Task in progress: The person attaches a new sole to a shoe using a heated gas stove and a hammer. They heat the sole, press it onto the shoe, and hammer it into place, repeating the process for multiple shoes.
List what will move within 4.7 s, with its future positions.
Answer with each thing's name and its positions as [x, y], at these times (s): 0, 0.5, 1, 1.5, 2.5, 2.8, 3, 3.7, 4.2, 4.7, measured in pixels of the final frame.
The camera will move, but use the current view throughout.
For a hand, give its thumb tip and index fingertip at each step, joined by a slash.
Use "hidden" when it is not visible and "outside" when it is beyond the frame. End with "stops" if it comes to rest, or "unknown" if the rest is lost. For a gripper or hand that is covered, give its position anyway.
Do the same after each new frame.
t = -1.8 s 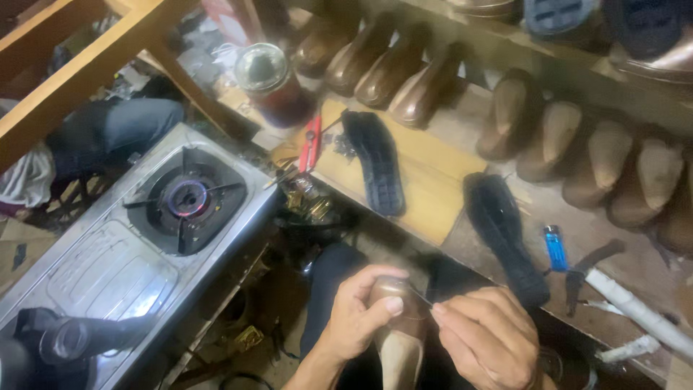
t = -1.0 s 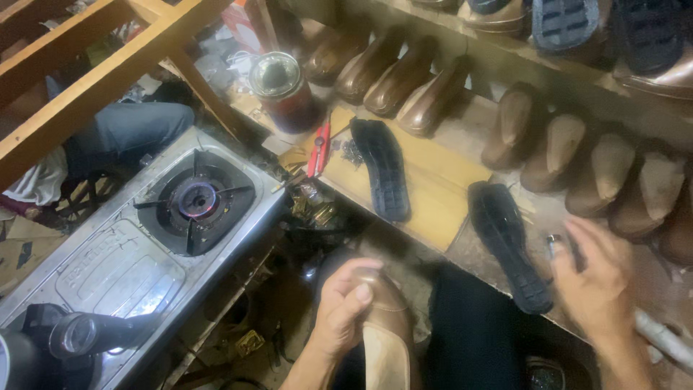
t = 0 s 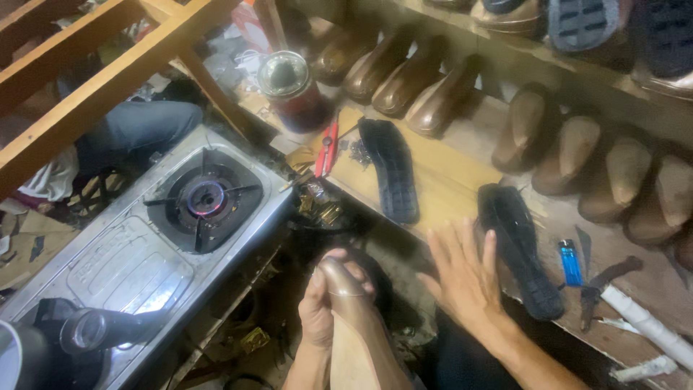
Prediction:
bronze leather shoe on a last: [357, 336] [344, 333] [414, 299] [415, 288] [469, 161] [469, 115] [467, 99] [459, 108] [459, 108] [464, 102]
left hand: [315, 273]/[343, 255] [289, 257]/[315, 241] [337, 256]/[356, 233] [348, 248]/[356, 222] [353, 270]/[354, 252] [338, 273]/[342, 258] [338, 259]/[342, 246] [353, 245]/[357, 236] [350, 259]/[354, 248] [350, 249]/[352, 240]
right hand: [423, 273]/[431, 225] [431, 325]/[438, 284] [457, 327]/[441, 285] [459, 301]/[435, 277] [470, 185]/[500, 164] [450, 121]/[481, 95] [445, 106]/[487, 85] [481, 109]/[521, 72] [507, 124]/[538, 87] [439, 101]/[482, 65]

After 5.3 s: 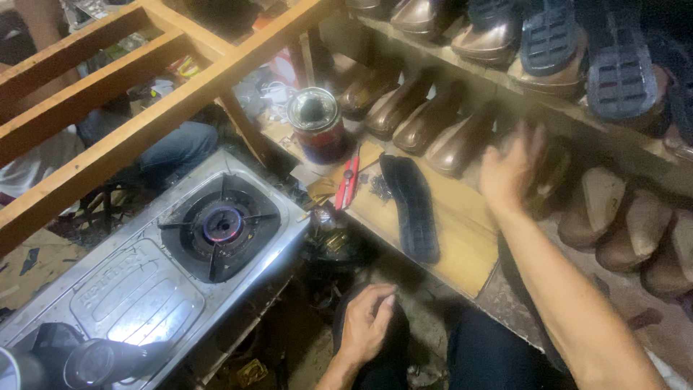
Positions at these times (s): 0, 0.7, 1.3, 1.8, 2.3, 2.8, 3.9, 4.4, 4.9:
bronze leather shoe on a last: [509, 149] [418, 141] stops
bronze leather shoe on a last: [460, 141] [463, 141] [379, 342] [391, 350] [426, 325] [225, 210] [305, 266] [283, 268] [328, 294]
black rubber sole: [412, 207] [412, 207] [412, 207] [412, 207] [412, 207] [412, 207] [412, 207] [355, 174] [366, 184]
left hand: [390, 300]/[392, 290] [381, 290]/[383, 282] [331, 324]/[340, 283] [371, 342]/[361, 322] [356, 336]/[370, 322] [329, 301]/[318, 291] [241, 237]/[261, 208] [272, 240]/[265, 221] [327, 299]/[328, 269]
right hand: [489, 152]/[520, 121] [457, 150]/[487, 131] [420, 388]/[414, 336] outside outside/[483, 360] [237, 216]/[242, 206] [305, 235]/[306, 234] [322, 204]/[331, 175] [353, 189]/[343, 163]

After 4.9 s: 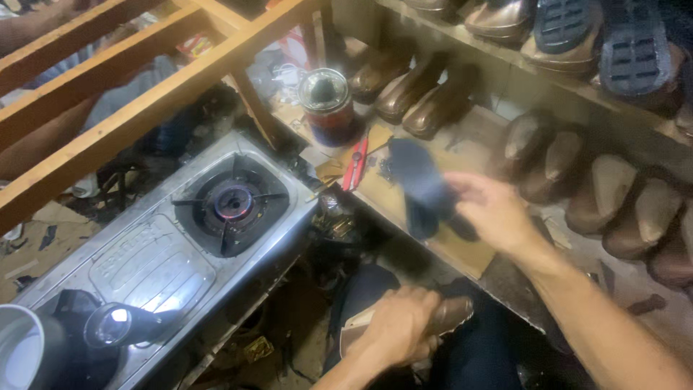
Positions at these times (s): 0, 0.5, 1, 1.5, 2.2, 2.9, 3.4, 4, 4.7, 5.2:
bronze leather shoe on a last: [409, 322] [416, 322] [451, 347] [397, 334] [397, 334] [397, 334] [397, 334] [414, 358] outside outside
black rubber sole: [428, 190] [425, 199] [401, 250] [310, 248] [229, 178] [192, 204] [224, 181] [477, 256] outside outside
left hand: [435, 342]/[434, 305] [435, 346]/[430, 279] [457, 374]/[458, 307] [298, 250]/[304, 234] [220, 207]/[183, 189] [189, 235]/[170, 225] [268, 232]/[245, 199] [450, 378]/[455, 347] [412, 370]/[437, 352] [394, 385]/[439, 362]
right hand: [463, 209]/[448, 177] [473, 229]/[452, 198] [439, 289]/[427, 243] [346, 287]/[348, 247] [268, 186]/[272, 182] [267, 189]/[254, 169] [248, 194]/[254, 176] [469, 292]/[458, 259] outside outside

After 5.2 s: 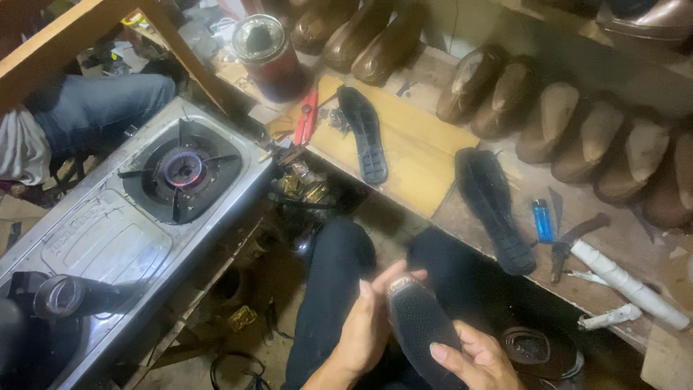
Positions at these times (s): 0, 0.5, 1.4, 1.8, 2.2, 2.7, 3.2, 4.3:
bronze leather shoe on a last: [417, 325] [421, 333] [416, 347] [402, 344] [382, 299] [386, 303] [385, 303] [394, 300]
black rubber sole: [427, 336] [432, 341] [425, 358] [406, 353] [379, 317] [374, 326] [378, 326] [405, 313]
left hand: [362, 283]/[404, 265] [401, 313]/[405, 272] [395, 331]/[396, 289] [377, 314]/[382, 298] [349, 296]/[354, 277] [347, 301]/[350, 292] [345, 307]/[347, 296] [383, 326]/[379, 297]
right hand: [437, 351]/[427, 328] [440, 356]/[430, 335] [432, 377]/[425, 356] [417, 373]/[413, 357] [379, 321]/[386, 314] [376, 327]/[387, 320] [404, 329]/[425, 333] [413, 289]/[420, 269]

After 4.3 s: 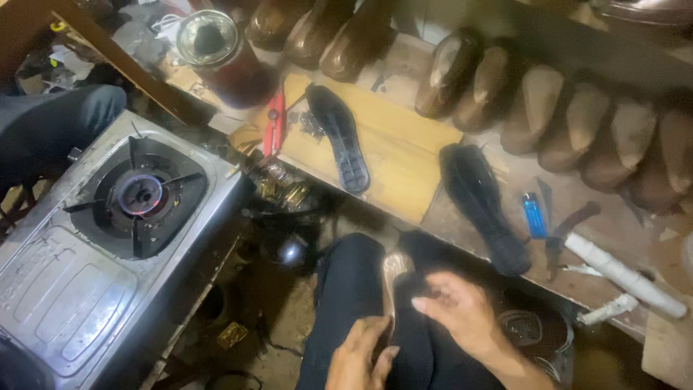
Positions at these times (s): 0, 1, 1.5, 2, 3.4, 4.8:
bronze leather shoe on a last: [398, 314] [402, 295] [403, 309] [409, 349] [396, 383] [372, 303]
black rubber sole: [412, 330] [410, 302] [413, 312] [419, 352] [396, 387] [370, 321]
left hand: [391, 347]/[383, 316] [396, 271]/[382, 265] [397, 290]/[397, 245] [405, 314]/[398, 285] [384, 376]/[380, 346] [366, 323]/[358, 299]
right hand: [418, 304]/[422, 281] [420, 289]/[424, 271] [421, 293]/[421, 275] [424, 323]/[426, 299] [400, 389]/[411, 355] [382, 323]/[397, 319]

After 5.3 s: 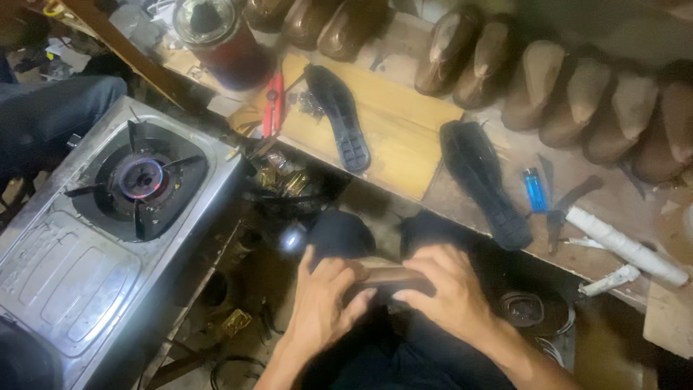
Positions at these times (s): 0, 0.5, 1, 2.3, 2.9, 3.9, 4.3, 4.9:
bronze leather shoe on a last: [384, 275] [398, 285] [395, 290] [388, 306] [421, 308] [422, 333] [388, 339] [395, 341]
black rubber sole: [384, 292] [404, 305] [399, 324] [398, 348] [394, 328] [392, 339] [376, 337] [414, 342]
hammer with white wrapped handle: [613, 239] [613, 239] [613, 239] [613, 239] [613, 239] [613, 239] [613, 239] [613, 267]
left hand: [371, 294]/[366, 275] [404, 293]/[418, 264] [424, 314]/[430, 276] [412, 337]/[423, 273] [412, 294]/[377, 214] [384, 286]/[398, 272] [371, 258]/[378, 263] [395, 266]/[385, 245]
right hand: [401, 297]/[410, 268] [422, 294]/[425, 281] [438, 311]/[444, 281] [417, 328]/[427, 303] [425, 348]/[425, 292] [427, 337]/[403, 315] [484, 300]/[482, 277] [582, 259]/[600, 218]

